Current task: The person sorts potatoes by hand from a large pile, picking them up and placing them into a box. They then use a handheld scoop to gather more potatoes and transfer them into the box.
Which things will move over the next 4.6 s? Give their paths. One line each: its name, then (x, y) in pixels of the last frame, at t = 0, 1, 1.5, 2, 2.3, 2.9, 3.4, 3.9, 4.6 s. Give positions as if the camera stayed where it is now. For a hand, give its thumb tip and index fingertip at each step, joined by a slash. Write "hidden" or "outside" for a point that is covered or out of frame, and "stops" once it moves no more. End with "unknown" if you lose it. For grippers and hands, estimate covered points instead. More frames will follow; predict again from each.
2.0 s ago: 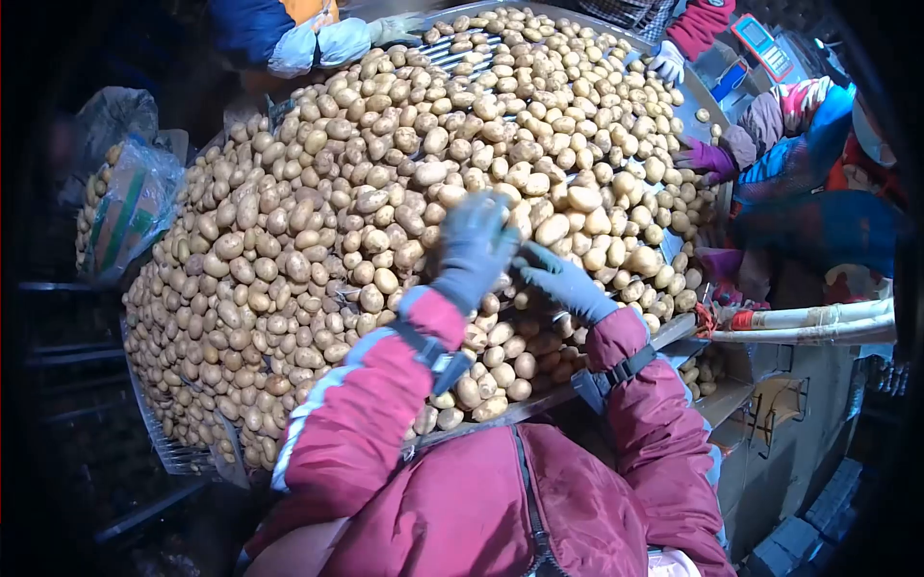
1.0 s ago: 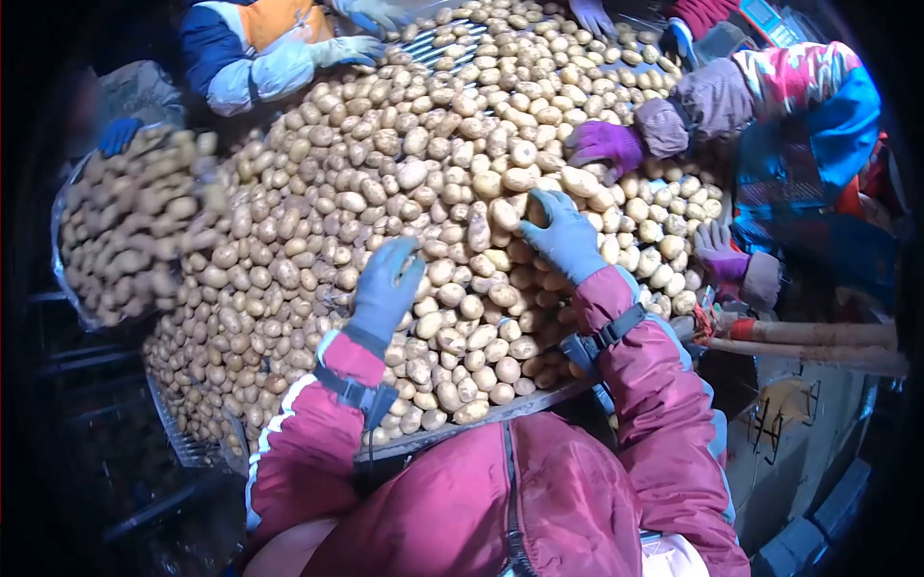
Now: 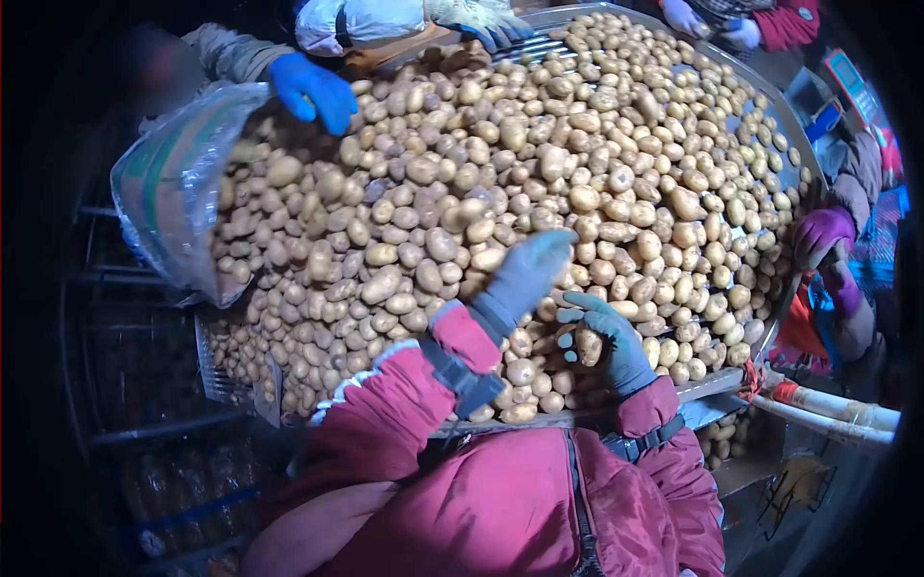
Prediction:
oblong brown-patched potato: (588, 343) (529, 387) (528, 389) (595, 412) (643, 461) hidden hidden hidden hidden
pale oval potato: hidden (481, 374) (488, 374) (582, 395) (648, 453) hidden hidden hidden hidden
left hand: (565, 259)/(572, 239) (357, 341)/(314, 321) (428, 302)/(388, 270) (409, 342)/(390, 308) (413, 343)/(389, 307) (408, 344)/(393, 317) (315, 393)/(298, 380) (332, 421)/(313, 410) (287, 403)/(290, 399)
right hand: (593, 308)/(572, 305) (492, 376)/(482, 376) (494, 379)/(484, 376) (603, 409)/(583, 384) (660, 463)/(648, 444) (592, 438)/(593, 419) (527, 410)/(519, 399) (510, 425)/(508, 411) (488, 413)/(490, 400)

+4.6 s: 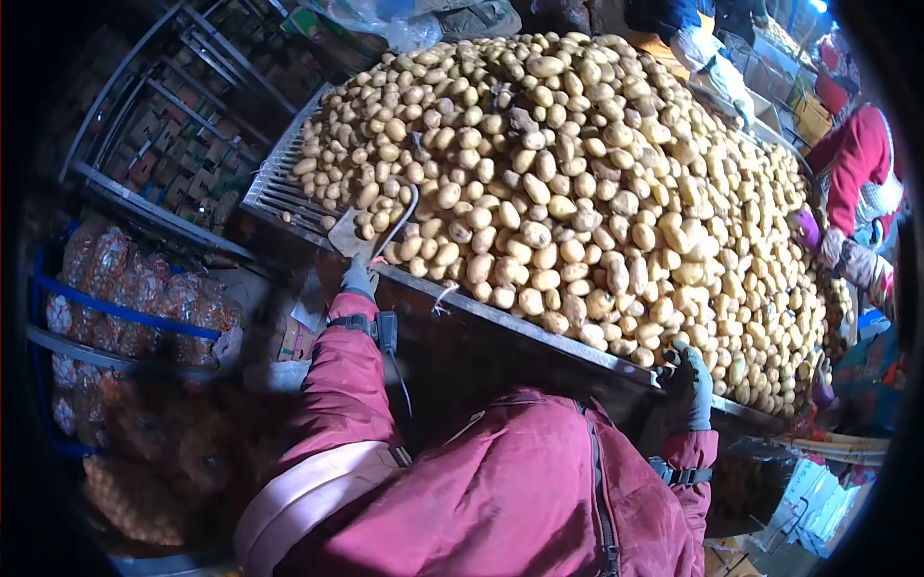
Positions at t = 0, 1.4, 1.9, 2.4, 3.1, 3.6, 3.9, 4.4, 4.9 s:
white plastic scoop: (371, 226) (546, 180) (717, 300) (719, 314) (743, 310) (743, 317) (747, 314) (747, 318) (751, 324)
small dark potato: hidden hidden hidden hidden (722, 320) (729, 352) (736, 359) (718, 363) (722, 365)
left hand: (362, 257)/(364, 257) (491, 121)/(503, 99) (559, 247)/(554, 223) (559, 237)/(551, 218) (660, 210)/(658, 186) (692, 161)/(691, 150) (691, 152)/(695, 145) (690, 163)/(690, 152) (745, 255)/(750, 235)
right hand: (688, 347)/(678, 342) (664, 295)/(659, 275) (714, 368)/(702, 367) (721, 375)/(712, 361) (737, 370)/(728, 360) (727, 380)/(718, 372) (730, 381)/(722, 369) (728, 383)/(719, 378) (731, 388)/(723, 387)

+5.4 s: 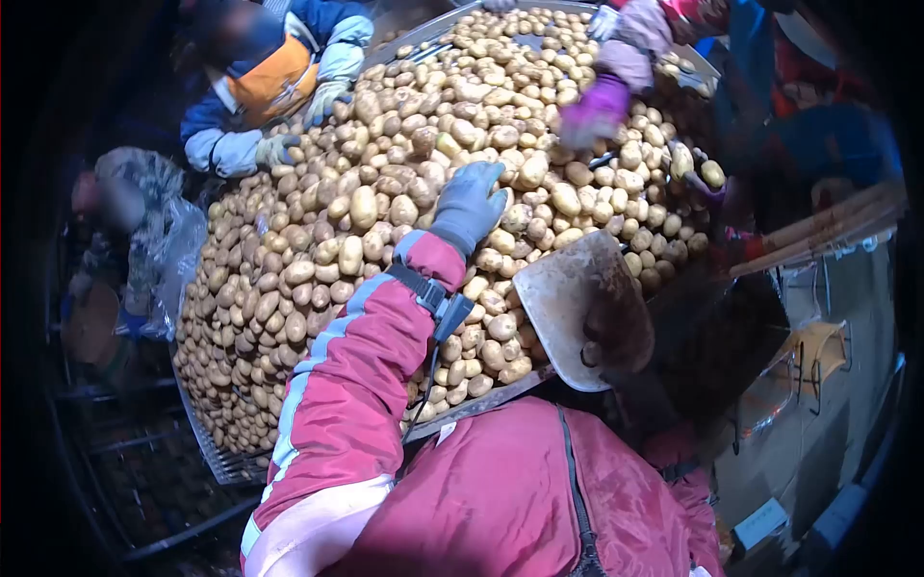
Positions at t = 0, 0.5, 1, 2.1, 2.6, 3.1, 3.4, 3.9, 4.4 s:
white plastic scoop: (583, 309) (582, 307) (580, 306) (580, 304) (576, 291) (568, 275) (582, 295) (604, 302) (605, 310)
small dark potato: (592, 353) (592, 352) (592, 350) (592, 348) (586, 335) (578, 320) (590, 337) (610, 343) (613, 351)
dark blemished potato: (542, 306) (566, 310) (590, 314) (594, 314) (587, 298) (590, 296) (592, 295) (614, 305) (617, 315)
small round tan potato: hidden hidden hidden hidden (560, 283) (558, 297) (570, 327) (590, 330) (593, 341)
left hand: (506, 194)/(501, 170) (539, 235)/(534, 206) (484, 190)/(479, 177) (490, 195)/(485, 184) (517, 227)/(497, 201) (484, 208)/(445, 165) (425, 261)/(401, 232) (487, 242)/(472, 214) (483, 265)/(481, 232)

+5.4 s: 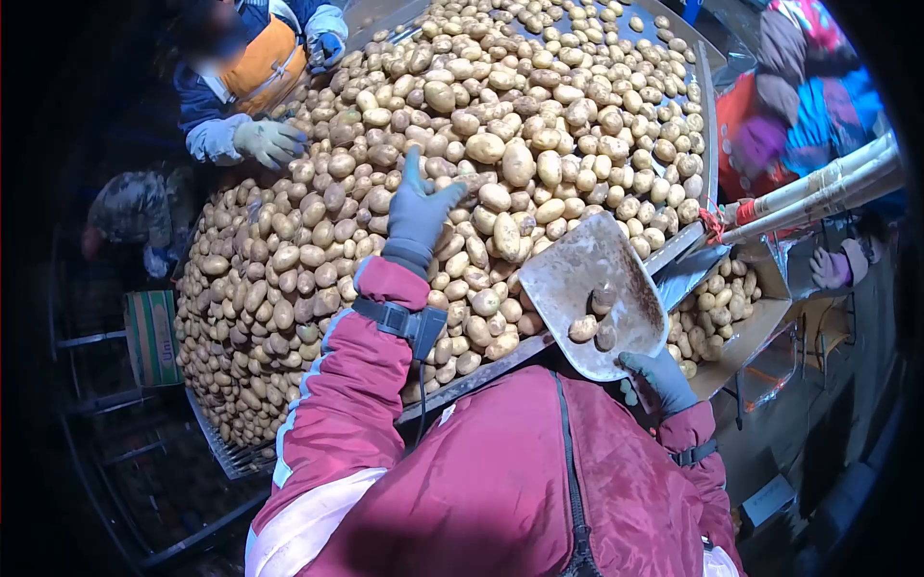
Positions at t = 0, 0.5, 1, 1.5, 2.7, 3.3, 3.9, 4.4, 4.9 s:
white plastic scoop: (593, 296) (599, 292) (599, 296) (599, 294) (562, 241) (553, 240) (554, 219) stops
small dark potato: (605, 336) (609, 334) (609, 335) (607, 340) (570, 287) (556, 284) (566, 264) stops
small round tan potato: (583, 329) (589, 321) (587, 326) (585, 326) (549, 270) (538, 267) (542, 249) stops
small brown potato: hidden (595, 293) (574, 303) (570, 302) (532, 250) (525, 246) (525, 230) stops
long yellow-green potato: hidden hidden (519, 239) (607, 306) (577, 258) (565, 258) (570, 238) stops
left hand: (459, 193)/(416, 149) (498, 252)/(525, 227) (526, 256)/(523, 237) (527, 230)/(528, 215) (452, 185)/(443, 170) (423, 101)/(423, 97) (458, 90)/(457, 86) (452, 74)/(446, 71) (338, 165)/(328, 152)
right hand: (625, 360)/(620, 344) (627, 358)/(621, 346) (626, 359)/(621, 346) (624, 357)/(619, 345) (596, 299)/(591, 302) (576, 301)/(573, 300) (587, 281)/(582, 275) (581, 285)/(579, 276) (584, 277)/(579, 287)

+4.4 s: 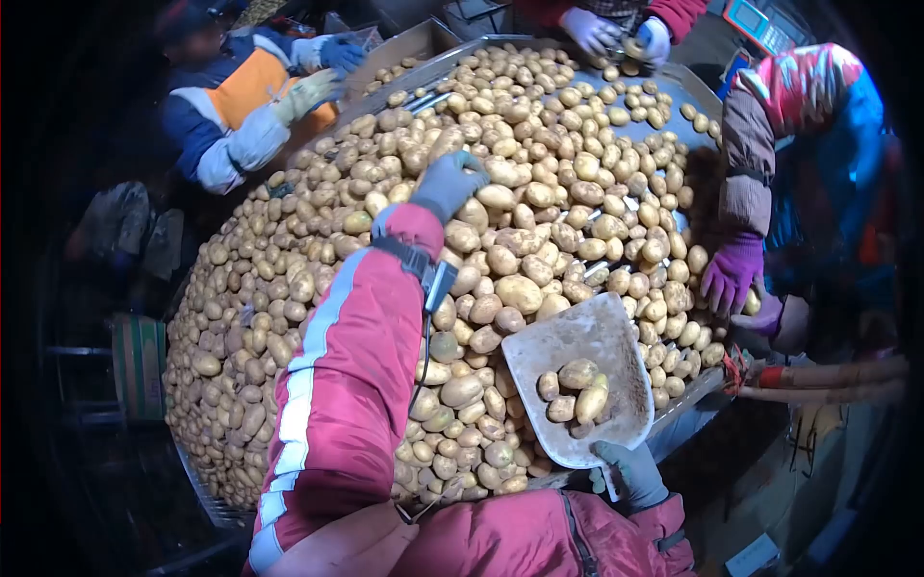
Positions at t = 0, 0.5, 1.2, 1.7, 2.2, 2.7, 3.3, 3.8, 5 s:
white plastic scoop: (579, 379) (583, 378) (559, 391) (561, 417) (557, 429) (564, 425) stops
small dark potato: (580, 427) (583, 423) (562, 436) (565, 462) (563, 472) (570, 467) hidden hidden hidden
small round tan potato: (562, 408) (566, 404) (541, 418) (547, 445) (544, 456) (551, 451) stops
small brown potato: (549, 385) (551, 381) (521, 395) (530, 424) (526, 437) (531, 435) hidden hidden hidden
long yellow-green potato: (591, 401) (596, 397) (574, 409) (579, 437) (574, 448) (581, 445) stops
mottled round potato: (577, 374) (581, 376) (556, 380) (565, 412) (559, 425) hidden hidden hidden hidden
mottled oval potato: hidden (551, 349) (531, 358) (540, 388) (534, 403) (546, 396) (546, 403) hidden (547, 399)
round brown potato: hidden hidden hidden hidden hidden hidden (583, 401) (603, 426) (600, 420)
round brown potato: hidden hidden hidden hidden hidden hidden hidden (543, 384) (591, 396)
left hand: (483, 178)/(475, 171) (345, 309)/(332, 286) (408, 372)/(398, 366) (428, 279)/(421, 268) (440, 301)/(435, 276) (528, 356)/(529, 332) (431, 273)/(435, 260) (479, 355)/(477, 322) (457, 292)/(471, 294)
right hand: (600, 453)/(597, 435) (603, 442)/(596, 446) (588, 450)/(580, 454) (588, 481)/(583, 476) (584, 487)/(578, 483) (588, 485)/(583, 480) (590, 484)/(586, 475) (591, 484)/(584, 475) (593, 477)/(589, 469)

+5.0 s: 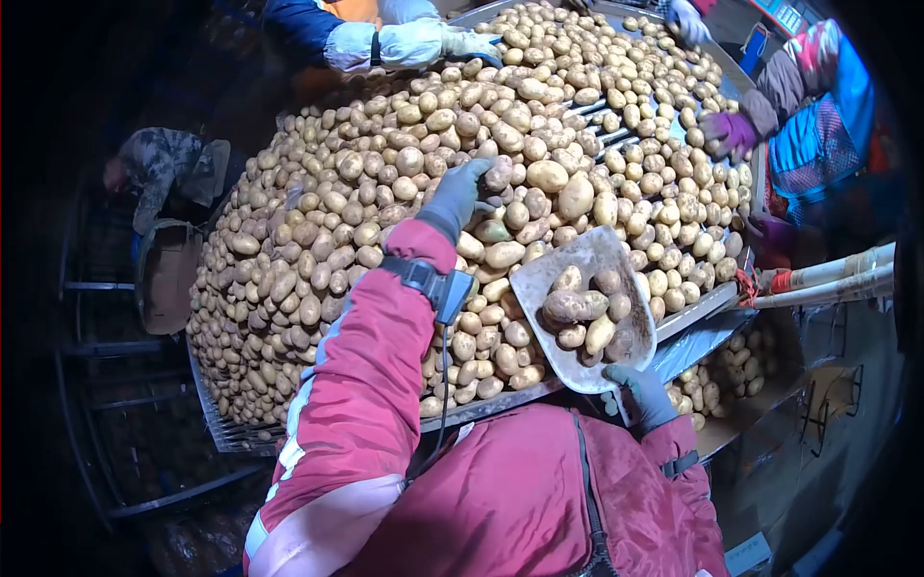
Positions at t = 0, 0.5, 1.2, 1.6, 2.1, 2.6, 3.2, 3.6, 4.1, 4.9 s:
white plastic scoop: (585, 309) (583, 309) (583, 309) (582, 309) (593, 322) (614, 380) (625, 414) (672, 445) (673, 517) (704, 453)
small round tan potato: (572, 336) (571, 336) (572, 336) (571, 335) (575, 342) (591, 392) (601, 421) (649, 447) (661, 453) (681, 462)
long yellow-green potato: (599, 333) (600, 334) (599, 334) (599, 334) (603, 348) (615, 407) (618, 438) (655, 465) (671, 469) (695, 473)
mottled oval potato: (567, 281) (567, 280) (566, 281) (566, 281) (583, 285) (621, 342) (637, 381) (693, 423) (703, 424) (720, 424)
large long brown potato: (575, 306) (574, 304) (575, 305) (576, 304) (586, 310) (614, 367) (627, 403) (675, 437) (681, 512) (707, 443)
round brown potato: (618, 307) (618, 305) (618, 306) (619, 305) (628, 325) (647, 396) (649, 432) (680, 468) (695, 468) (720, 466)
round brown potato: (609, 281) (607, 281) (608, 281) (608, 280) (621, 297) (651, 368) (659, 408) (696, 450) (710, 448) (733, 444)
green-tinged potato: (491, 231) (492, 231) (439, 233) (468, 286) hidden hidden hidden (623, 375) (850, 439) hidden
left hand: (491, 164)/(503, 172) (481, 232)/(482, 208) (440, 257)/(450, 222) (466, 322)/(456, 297) (463, 308)/(475, 284) (466, 302)/(483, 281) (465, 299)/(476, 278) (628, 410)/(647, 378) (845, 447)/(852, 425) (573, 366)/(568, 350)
right hand: (610, 368)/(606, 364) (611, 368)/(604, 366) (610, 369)/(604, 366) (608, 372)/(602, 366) (604, 388)/(600, 383) (604, 443)/(600, 436) (601, 468)/(597, 462) (634, 487)/(626, 482) (636, 537)/(639, 529) (680, 500)/(671, 495)

